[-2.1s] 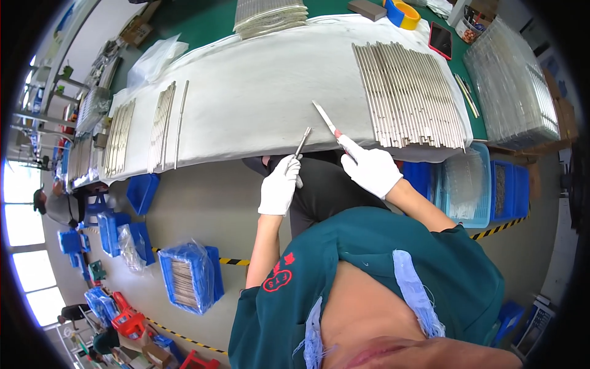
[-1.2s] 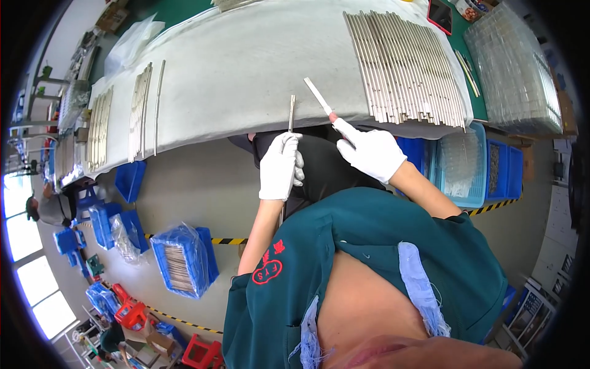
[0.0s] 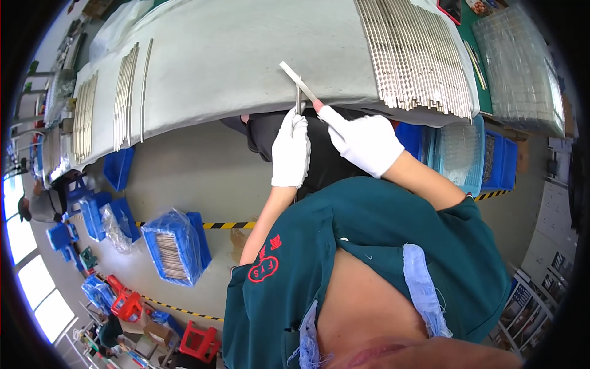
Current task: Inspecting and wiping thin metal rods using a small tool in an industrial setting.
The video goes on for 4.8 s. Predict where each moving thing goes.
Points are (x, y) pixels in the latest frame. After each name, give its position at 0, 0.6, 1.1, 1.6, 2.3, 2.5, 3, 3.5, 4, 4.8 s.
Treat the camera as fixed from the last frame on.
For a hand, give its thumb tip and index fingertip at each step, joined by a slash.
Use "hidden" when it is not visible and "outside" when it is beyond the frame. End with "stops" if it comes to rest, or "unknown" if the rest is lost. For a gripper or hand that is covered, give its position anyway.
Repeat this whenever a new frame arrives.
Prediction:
flat metal hand file: (305, 89) (306, 81) (314, 79) (305, 84) (332, 83) (322, 106) (307, 88) (318, 98) (302, 80) (296, 79)
thin metal rod: (298, 115) (299, 113) (299, 113) (297, 115) (287, 112) (286, 111) (282, 109) (280, 106) (278, 105) (342, 38)
left hand: (302, 121)/(300, 111) (304, 119)/(303, 108) (303, 120)/(303, 106) (301, 121)/(299, 108) (287, 121)/(292, 113) (281, 118)/(287, 114) (281, 116)/(292, 116) (279, 112)/(291, 114) (276, 112)/(287, 114) (363, 68)/(372, 64)
right hand: (335, 128)/(316, 100) (332, 126)/(316, 94) (337, 122)/(327, 103) (336, 129)/(317, 94) (355, 130)/(345, 107) (354, 142)/(335, 114) (341, 124)/(321, 98) (346, 135)/(329, 109) (335, 119)/(320, 99) (329, 129)/(322, 105)

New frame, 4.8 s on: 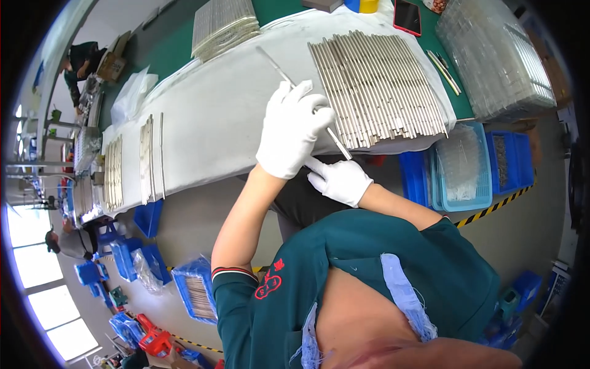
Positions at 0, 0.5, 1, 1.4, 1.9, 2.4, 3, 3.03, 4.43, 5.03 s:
flat metal hand file: (280, 139) (277, 138) (285, 144) (296, 125) (305, 119) (306, 116) (306, 138) (307, 138) (289, 139) (300, 154)
thin metal rod: (302, 98) (343, 91) (325, 93) (325, 93) hidden hidden hidden hidden hidden hidden
thin metal rod: (161, 155) (161, 155) (161, 155) (161, 155) (166, 148) (195, 127) (265, 170) stops
left hand: (318, 122)/(324, 117) (345, 114)/(349, 105) (377, 123)/(348, 86) (274, 99)/(246, 73) (177, 138)/(168, 138) (201, 121)/(202, 122) (272, 174)/(276, 169) (273, 173)/(275, 168) (272, 171)/(271, 162) (274, 171)/(271, 162)
right hand: (312, 177)/(305, 157) (312, 178)/(302, 163) (307, 173)/(294, 155) (316, 166)/(306, 145) (317, 154)/(314, 127) (315, 151)/(315, 125) (335, 176)/(323, 158) (336, 176)/(324, 156) (326, 169)/(305, 151) (333, 177)/(310, 161)

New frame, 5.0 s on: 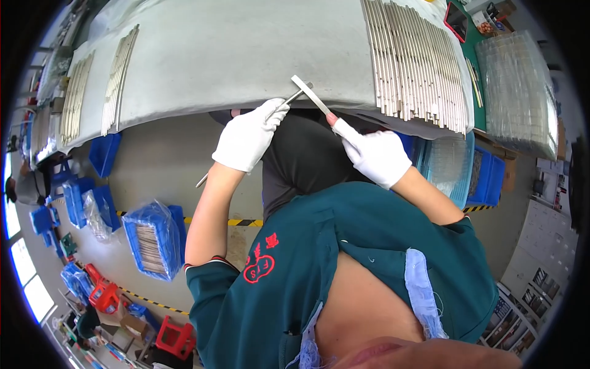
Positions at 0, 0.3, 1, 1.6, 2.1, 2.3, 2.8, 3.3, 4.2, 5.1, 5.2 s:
flat metal hand file: (318, 102) (316, 101) (302, 87) (310, 87) (316, 79) (319, 87) (301, 81) (316, 83) (304, 83) (314, 102) (304, 83)
thin metal rod: (276, 111) (276, 110) (281, 104) (282, 104) (286, 105) (293, 109) (296, 110) (298, 108) (299, 109) (291, 104) (293, 103)
left hand: (280, 114)/(277, 103) (280, 112)/(278, 105) (282, 116)/(286, 111) (281, 113)/(286, 113) (284, 113)/(290, 109) (294, 113)/(301, 106) (302, 120)/(299, 109) (301, 116)/(308, 114) (300, 114)/(308, 109) (286, 111)/(294, 109) (286, 110)/(292, 108)
right hand: (348, 138)/(329, 113) (346, 140)/(328, 113) (336, 130)/(317, 104) (342, 132)/(325, 106) (340, 125)/(328, 100) (340, 131)/(328, 102) (325, 128)/(308, 98) (333, 134)/(322, 102) (332, 131)/(316, 100) (343, 139)/(324, 112) (334, 127)/(316, 98)

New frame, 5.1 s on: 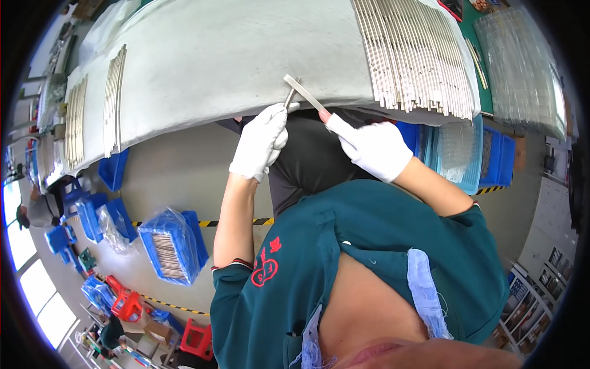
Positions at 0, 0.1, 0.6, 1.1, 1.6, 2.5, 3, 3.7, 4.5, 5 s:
flat metal hand file: (312, 100) (299, 82) (314, 71) (302, 73) (291, 76) (312, 71) (308, 70) (317, 73) (328, 85) (306, 90)
thin metal rod: (285, 108) (285, 106) (285, 104) (347, 99) (366, 40) hidden hidden hidden hidden hidden
thin metal rod: hidden hidden hidden hidden hidden (121, 94) (131, 83) (257, 89) (280, 114) (277, 112)
left hand: (283, 113)/(293, 109) (283, 111)/(290, 108) (285, 109)/(291, 104) (341, 101)/(367, 89) (389, 65)/(409, 62) (137, 95)/(123, 96) (150, 75)/(139, 77) (257, 100)/(264, 79) (280, 120)/(284, 117) (274, 122)/(278, 110)
right hand: (345, 135)/(322, 109) (335, 124)/(313, 97) (336, 125)/(331, 113) (324, 124)/(315, 108) (322, 126)/(312, 110) (324, 114)/(317, 83) (324, 112)/(316, 80) (334, 114)/(326, 85) (350, 128)/(339, 98) (343, 126)/(321, 104)

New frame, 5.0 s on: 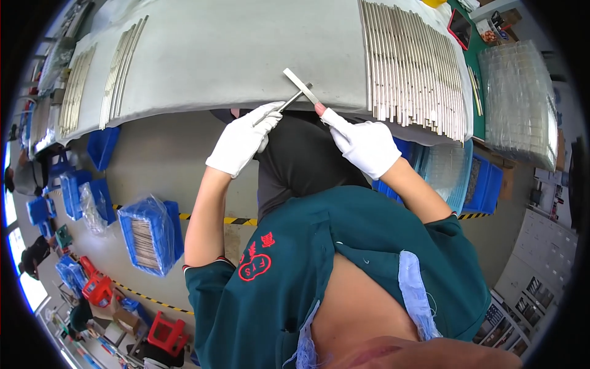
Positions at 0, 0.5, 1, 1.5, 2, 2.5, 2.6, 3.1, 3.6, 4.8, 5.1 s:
flat metal hand file: (309, 93) (321, 110) (317, 100) (316, 84) (314, 97) (312, 89) (323, 111) (322, 102) (317, 76) (313, 90) (313, 75)
thin metal rod: (277, 111) (279, 114) (278, 113) (278, 110) (282, 109) (282, 108) (283, 110) (285, 112) (286, 111) (302, 118) (301, 117)
left hand: (273, 120)/(278, 109) (275, 123)/(278, 112) (274, 122)/(279, 112) (275, 121)/(277, 109) (280, 117)/(283, 110) (280, 116)/(282, 110) (280, 116)/(282, 110) (284, 119)/(286, 113) (286, 121)/(290, 114) (304, 123)/(306, 107) (304, 123)/(306, 109)
right hand: (339, 133)/(321, 108) (347, 141)/(329, 117) (339, 138)/(324, 113) (338, 129)/(329, 108) (341, 138)/(324, 112) (337, 132)/(321, 106) (344, 142)/(327, 118) (340, 140)/(327, 113) (334, 129)/(326, 114) (335, 133)/(322, 102) (333, 123)/(320, 94)

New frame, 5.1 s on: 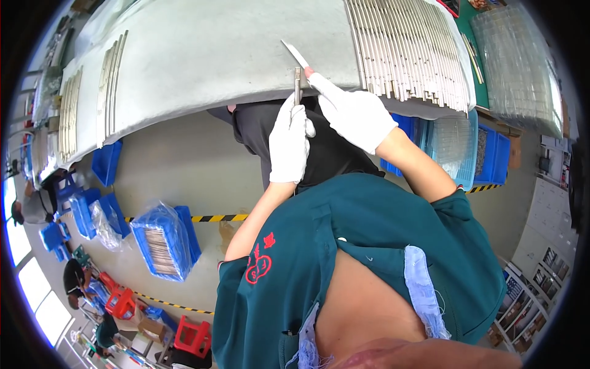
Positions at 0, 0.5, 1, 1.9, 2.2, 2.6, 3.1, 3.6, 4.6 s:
flat metal hand file: (301, 61) (306, 74) (295, 60) (301, 74) (324, 72) (304, 70) (288, 61) (283, 75) (294, 52)
thin metal rod: (297, 105) (298, 108) (298, 107) (288, 104) (279, 106) (304, 97) (332, 40) (326, 26) hidden
left hand: (299, 111)/(299, 96) (300, 114)/(299, 98) (298, 110)/(299, 95) (285, 106)/(293, 98) (283, 108)/(287, 99) (328, 96)/(354, 80) (376, 47)/(397, 42) (429, 69)/(441, 64) (132, 84)/(122, 84)
right hand: (329, 107)/(311, 79) (331, 118)/(315, 85) (326, 112)/(308, 78) (337, 120)/(315, 90) (337, 122)/(329, 88) (320, 120)/(311, 91) (314, 119)/(305, 96) (305, 113)/(303, 103) (312, 98)/(303, 63)

